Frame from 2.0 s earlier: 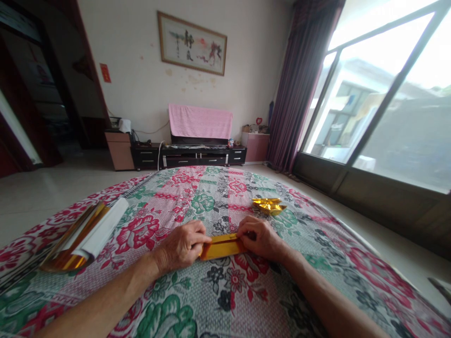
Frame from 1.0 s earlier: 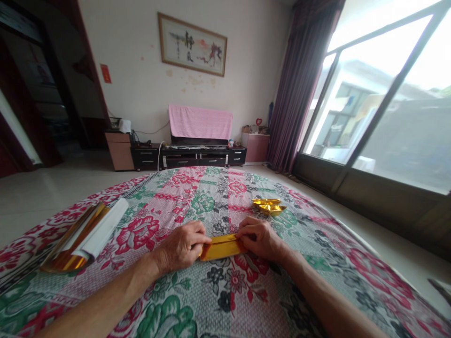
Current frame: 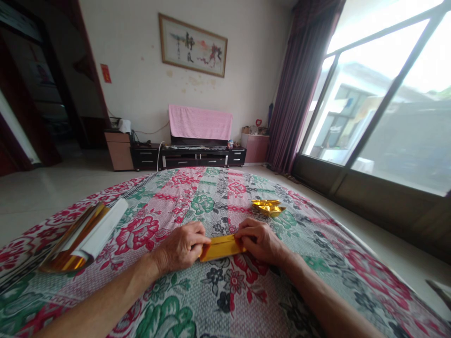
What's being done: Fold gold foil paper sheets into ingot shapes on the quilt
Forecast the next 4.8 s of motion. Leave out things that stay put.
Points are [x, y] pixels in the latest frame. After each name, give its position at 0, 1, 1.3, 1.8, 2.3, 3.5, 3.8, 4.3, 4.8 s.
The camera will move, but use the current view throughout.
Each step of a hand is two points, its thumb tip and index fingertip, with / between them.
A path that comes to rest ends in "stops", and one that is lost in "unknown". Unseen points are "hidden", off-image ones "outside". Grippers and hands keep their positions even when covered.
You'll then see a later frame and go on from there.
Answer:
left hand: [199, 243]/[211, 248] [199, 245]/[207, 247] [198, 244]/[207, 248] [198, 243]/[206, 249] [197, 244]/[206, 251] [206, 238]/[201, 249] [209, 238]/[203, 245] [209, 241]/[204, 243] [212, 242]/[219, 242]
right hand: [245, 238]/[237, 243] [234, 234]/[239, 238] [234, 234]/[239, 238] [233, 235]/[238, 238] [234, 235]/[239, 238] [235, 235]/[232, 237] [234, 235]/[229, 238] [233, 236]/[226, 244] [235, 239]/[223, 244]

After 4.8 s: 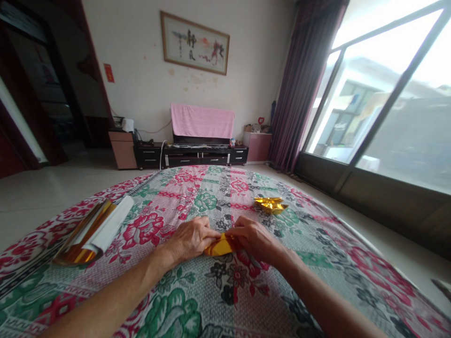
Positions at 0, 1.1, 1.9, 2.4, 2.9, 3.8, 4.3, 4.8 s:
gold foil paper sheet: [221, 246] [225, 243] [221, 246] [219, 246] [218, 247] [215, 244] [218, 245] [226, 225]
left hand: [215, 238]/[222, 239] [212, 239]/[221, 240] [216, 238]/[220, 241] [215, 239]/[218, 240] [205, 242]/[215, 242] [189, 237]/[201, 244] [209, 239]/[213, 238] [214, 228]/[213, 229]
right hand: [238, 235]/[226, 240] [253, 221]/[241, 223] [232, 238]/[223, 240] [232, 241]/[221, 239] [233, 241]/[220, 239] [233, 241]/[221, 240] [235, 237]/[223, 235] [235, 216]/[234, 206]

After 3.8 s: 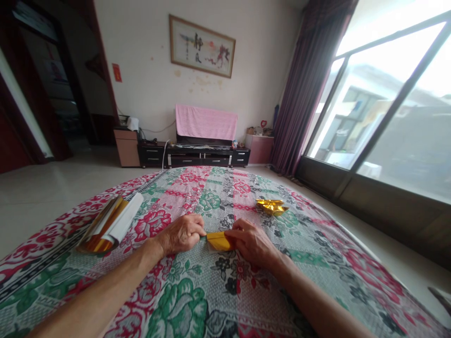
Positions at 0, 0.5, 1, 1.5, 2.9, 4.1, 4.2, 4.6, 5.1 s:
gold foil paper sheet: [220, 241] [223, 242] [231, 224] [233, 233] [223, 226] [222, 233] [225, 233] [227, 226] [226, 227]
left hand: [196, 234]/[206, 240] [214, 236]/[218, 236] [219, 226]/[218, 227] [225, 223]/[223, 228] [215, 211]/[209, 222] [210, 212]/[215, 211] [211, 213]/[216, 211] [208, 209]/[210, 208] [205, 209]/[208, 208]
right hand: [236, 239]/[225, 238] [238, 235]/[227, 233] [239, 215]/[238, 206] [228, 227]/[231, 221] [222, 247]/[220, 233] [227, 228]/[217, 227] [232, 220]/[217, 225] [230, 226]/[222, 223] [227, 229]/[221, 221]

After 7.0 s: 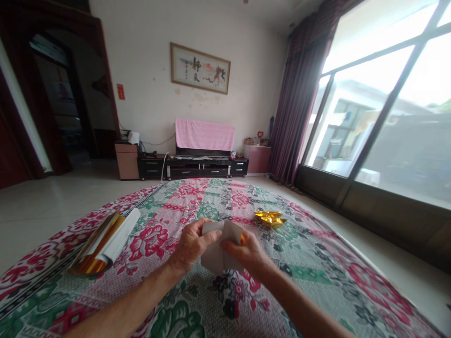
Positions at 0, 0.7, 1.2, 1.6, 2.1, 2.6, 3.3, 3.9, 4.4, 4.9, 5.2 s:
gold foil paper sheet: [223, 247] [221, 262] [223, 267] [216, 273] [213, 273] [221, 268] [223, 266] [221, 269] [219, 270] stops
left hand: [220, 232]/[217, 230] [215, 241]/[213, 229] [218, 247]/[221, 237] [218, 247]/[220, 249] [215, 249]/[220, 254] [218, 256]/[219, 258] [218, 261]/[220, 256] [217, 260]/[220, 254] [218, 260]/[224, 250] [216, 260]/[221, 229] [211, 265]/[222, 230]
right hand: [223, 242]/[222, 236] [229, 253]/[225, 243] [236, 254]/[231, 234] [226, 272]/[223, 276] [225, 276]/[223, 281] [233, 256]/[226, 254] unknown

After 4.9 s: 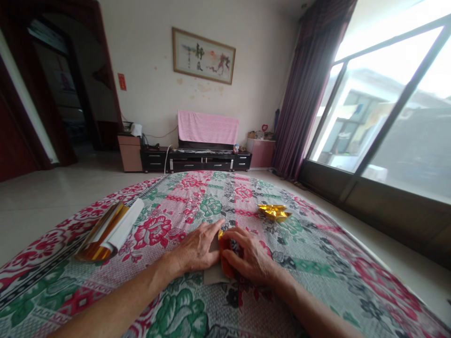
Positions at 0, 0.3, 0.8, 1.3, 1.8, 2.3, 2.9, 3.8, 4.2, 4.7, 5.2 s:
gold foil paper sheet: [221, 258] [221, 258] [219, 258] [219, 260] [219, 260] [222, 261] [221, 262] [229, 236] stops
left hand: [219, 251]/[224, 221] [214, 256]/[226, 222] [214, 258]/[222, 227] [213, 260]/[219, 241] [214, 245]/[211, 236] [215, 253]/[223, 248] [217, 254]/[221, 255] [220, 247]/[224, 252] [220, 249]/[224, 252] stops
right hand: [227, 252]/[221, 243] [227, 256]/[223, 251] [228, 258]/[221, 247] [227, 258]/[218, 246] [227, 259]/[220, 245] [227, 260]/[224, 245] [234, 239]/[231, 237] [243, 226]/[241, 220] [238, 238]/[233, 235] [232, 249]/[232, 249] [231, 252]/[227, 253]

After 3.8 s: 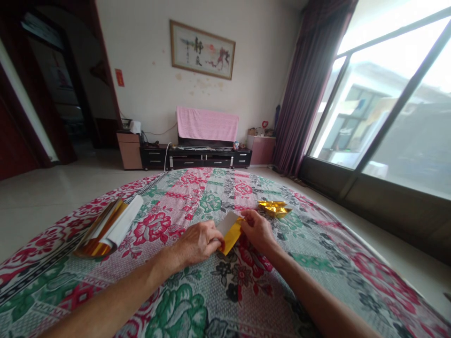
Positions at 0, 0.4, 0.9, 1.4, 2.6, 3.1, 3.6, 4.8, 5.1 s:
left hand: [220, 242]/[224, 247] [220, 245]/[224, 248] [219, 244]/[223, 246] [217, 245]/[222, 249] [222, 248]/[222, 247] [217, 246]/[223, 248] [220, 246]/[222, 247] [222, 252]/[220, 252] [219, 254]/[217, 251]
right hand: [243, 222]/[241, 216] [238, 233]/[233, 231] [232, 244]/[232, 244] [230, 247]/[227, 248] [238, 254]/[229, 251] [231, 251]/[225, 253] [236, 255]/[227, 257] [232, 252]/[226, 257] [232, 248]/[230, 254]

